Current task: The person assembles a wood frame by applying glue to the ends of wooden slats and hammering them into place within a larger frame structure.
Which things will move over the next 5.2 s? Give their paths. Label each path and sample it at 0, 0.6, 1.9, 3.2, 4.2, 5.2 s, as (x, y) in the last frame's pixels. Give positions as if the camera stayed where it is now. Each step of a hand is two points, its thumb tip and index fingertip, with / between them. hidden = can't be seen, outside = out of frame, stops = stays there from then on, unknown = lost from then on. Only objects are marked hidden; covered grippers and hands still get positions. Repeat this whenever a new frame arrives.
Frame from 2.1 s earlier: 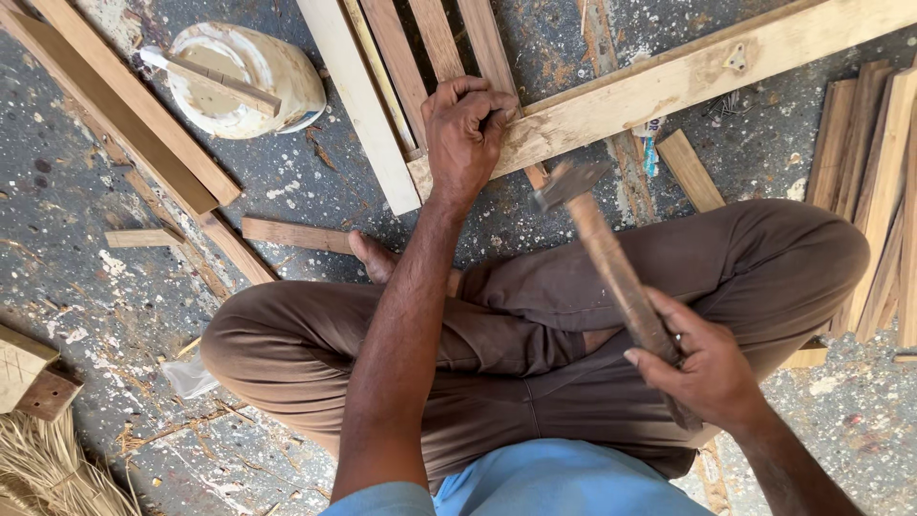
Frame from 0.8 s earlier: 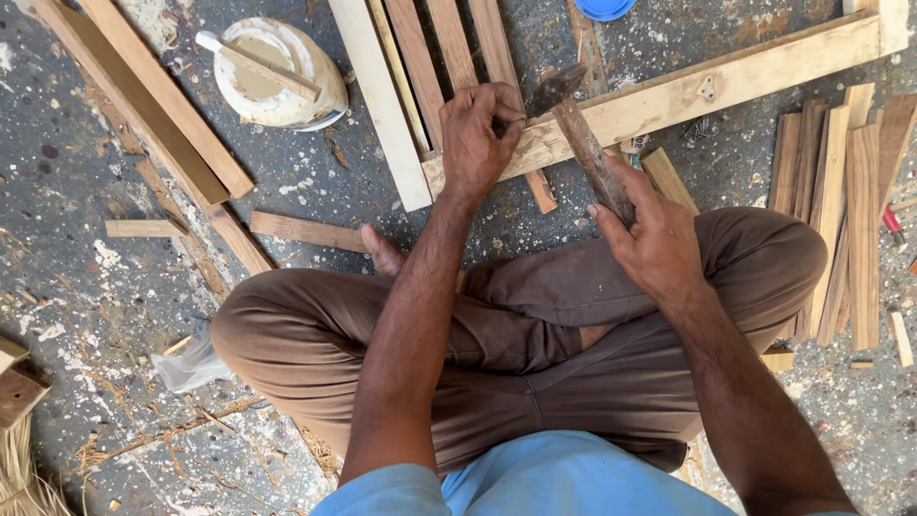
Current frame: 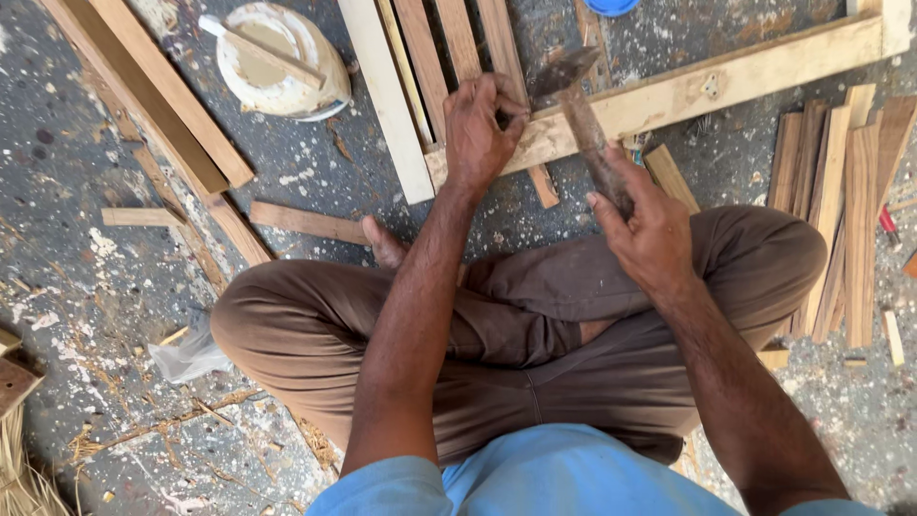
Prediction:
hammer with wooden handle: (592, 146) (603, 141) (574, 147) (602, 113) (596, 132) (576, 134)
left hand: (521, 115)/(512, 89) (533, 135)/(509, 93) (524, 172)/(506, 107) (522, 169)/(503, 106) (525, 172)/(505, 108) (530, 163)/(506, 97)
right hand: (588, 204)/(603, 154) (598, 198)/(616, 147) (586, 184)/(597, 129) (591, 179)/(607, 128) (601, 185)/(615, 132) (593, 185)/(595, 135)

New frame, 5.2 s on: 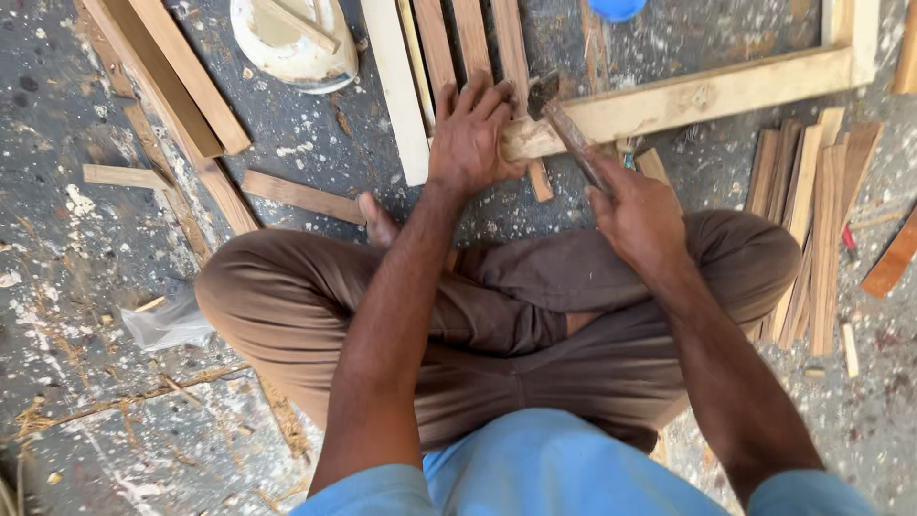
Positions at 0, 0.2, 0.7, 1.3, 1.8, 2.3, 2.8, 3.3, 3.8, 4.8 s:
hammer with wooden handle: (577, 146) (610, 125) (576, 154) (593, 146) (589, 149) (662, 179) (796, 259) (797, 249) (798, 255) (784, 261)
left hand: (530, 172)/(511, 109) (529, 177)/(512, 112) (527, 174)/(512, 110) (528, 179)/(514, 114) (531, 182)/(513, 114) (532, 172)/(518, 116) (682, 170)/(678, 166) (686, 147)/(675, 147) (654, 171)/(661, 154) (516, 128)/(514, 116)
right hand: (590, 195)/(594, 148) (601, 186)/(616, 144) (592, 190)/(593, 146) (599, 197)/(603, 151) (595, 192)/(597, 140) (655, 225)/(680, 172) (777, 289)/(807, 259) (779, 284)/(809, 252) (782, 286)/(801, 263) (769, 281)/(791, 261)

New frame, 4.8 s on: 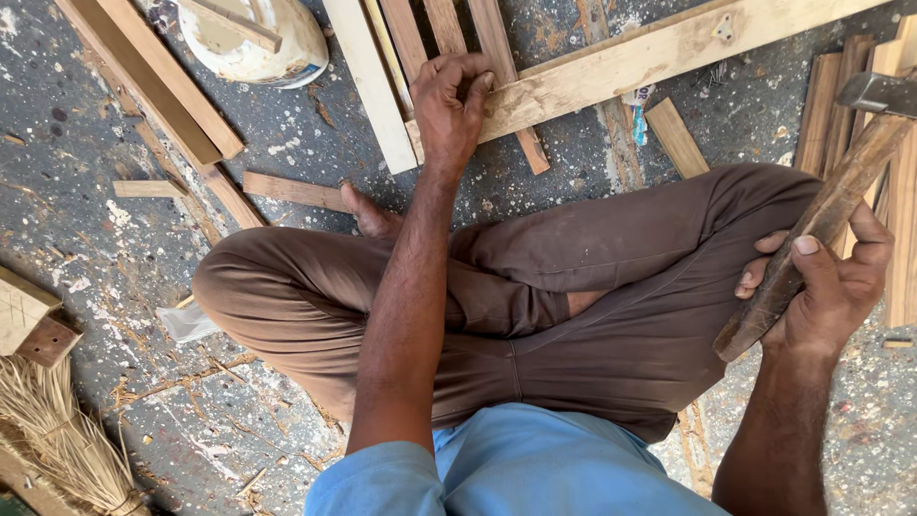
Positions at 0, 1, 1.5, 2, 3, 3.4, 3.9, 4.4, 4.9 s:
hammer with wooden handle: (824, 215) (810, 206) (554, 118) (540, 111) (533, 102) (544, 82) (517, 99) (534, 84) (537, 98)
left hand: (490, 78)/(485, 65) (496, 76)/(494, 71) (494, 77)/(477, 49) (494, 74)/(471, 45) (459, 40)/(469, 14) (453, 48)/(478, 17) (458, 34)/(479, 20) (459, 41)/(482, 15) (453, 37)/(480, 12)
right hand: (798, 242)/(836, 214) (773, 240)/(831, 204) (568, 169)/(571, 117) (560, 162)/(562, 110) (552, 157)/(551, 102) (555, 151)/(560, 100) (545, 149)/(542, 95) (557, 146)/(555, 95) (561, 150)/(560, 96)

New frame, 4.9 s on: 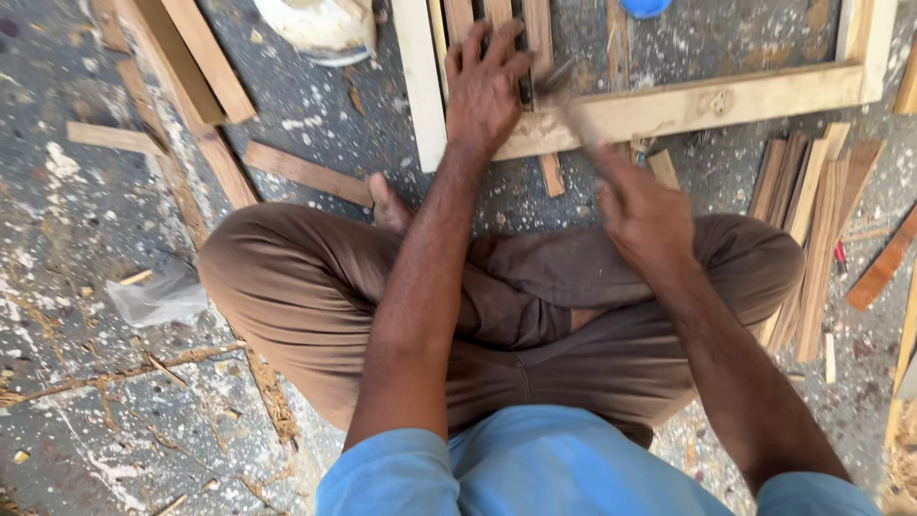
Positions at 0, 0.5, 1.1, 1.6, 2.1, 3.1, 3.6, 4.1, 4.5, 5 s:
hammer with wooden handle: (587, 135) (594, 131) (587, 135) (604, 133) (595, 144) (595, 153) (538, 284) (555, 286) stops
left hand: (502, 70)/(525, 56) (508, 68)/(525, 65) (522, 84)/(531, 63) (508, 85)/(534, 64) (513, 86)/(535, 68) (515, 80)/(534, 57) (451, 81)/(443, 53) (447, 95)/(427, 68) (474, 88)/(469, 67) (477, 88)/(470, 72)
right hand: (600, 181)/(609, 136) (601, 177)/(605, 132) (606, 179)/(611, 139) (616, 184)/(621, 142) (610, 190)/(616, 147) (606, 192)/(612, 143) (534, 303)/(549, 252) (691, 189)/(693, 192) (697, 178)/(702, 173) (685, 186)/(690, 183)

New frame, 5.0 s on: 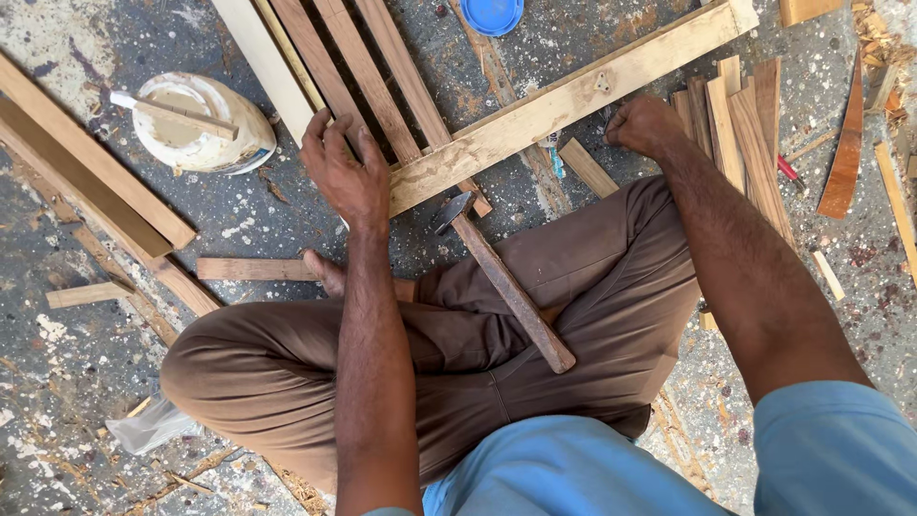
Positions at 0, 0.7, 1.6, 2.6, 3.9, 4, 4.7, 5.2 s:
hammer with wooden handle: (502, 280) (502, 280) (502, 280) (502, 280) (557, 203) (541, 188) (487, 161) (489, 166)
left hand: (361, 130)/(349, 120) (372, 129)/(372, 122) (384, 133)/(383, 123) (447, 151)/(450, 144) (431, 137)/(432, 134) (432, 139)/(434, 138) (431, 137)/(409, 112) (433, 143)/(409, 117)
right hand: (608, 141)/(613, 137) (631, 137)/(632, 140) (618, 143)/(626, 139) (511, 252)/(519, 233) (554, 273)/(574, 216) (547, 248)/(568, 193) (505, 215)/(505, 168) (510, 212)/(510, 164)

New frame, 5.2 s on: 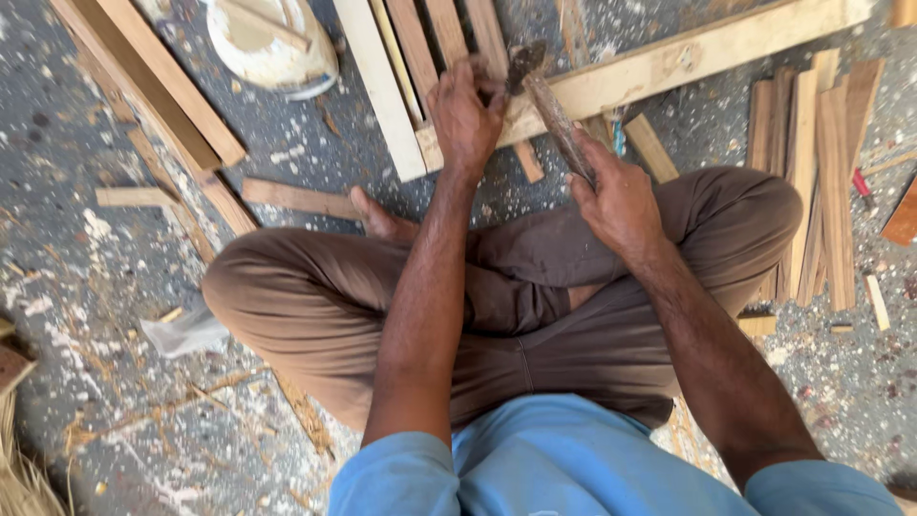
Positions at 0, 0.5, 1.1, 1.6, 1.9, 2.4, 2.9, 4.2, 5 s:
hammer with wooden handle: (559, 126) (545, 111) (574, 77) (549, 106) (554, 111) (572, 88) (556, 113) (575, 80) (549, 243)
left hand: (501, 94)/(484, 61) (474, 59)/(442, 32) (469, 58)/(448, 39) (469, 52)/(449, 34) (471, 55)/(451, 39) (468, 54)/(447, 33) (471, 49)/(449, 29) (466, 55)/(446, 35) (447, 53)/(426, 37)
right hand: (573, 176)/(584, 125) (556, 153)/(570, 102) (570, 146)/(588, 97) (563, 153)/(573, 102) (564, 154)/(575, 104) (570, 156)/(584, 105) (573, 153)/(586, 102) (581, 156)/(591, 104) (546, 257)/(549, 211)

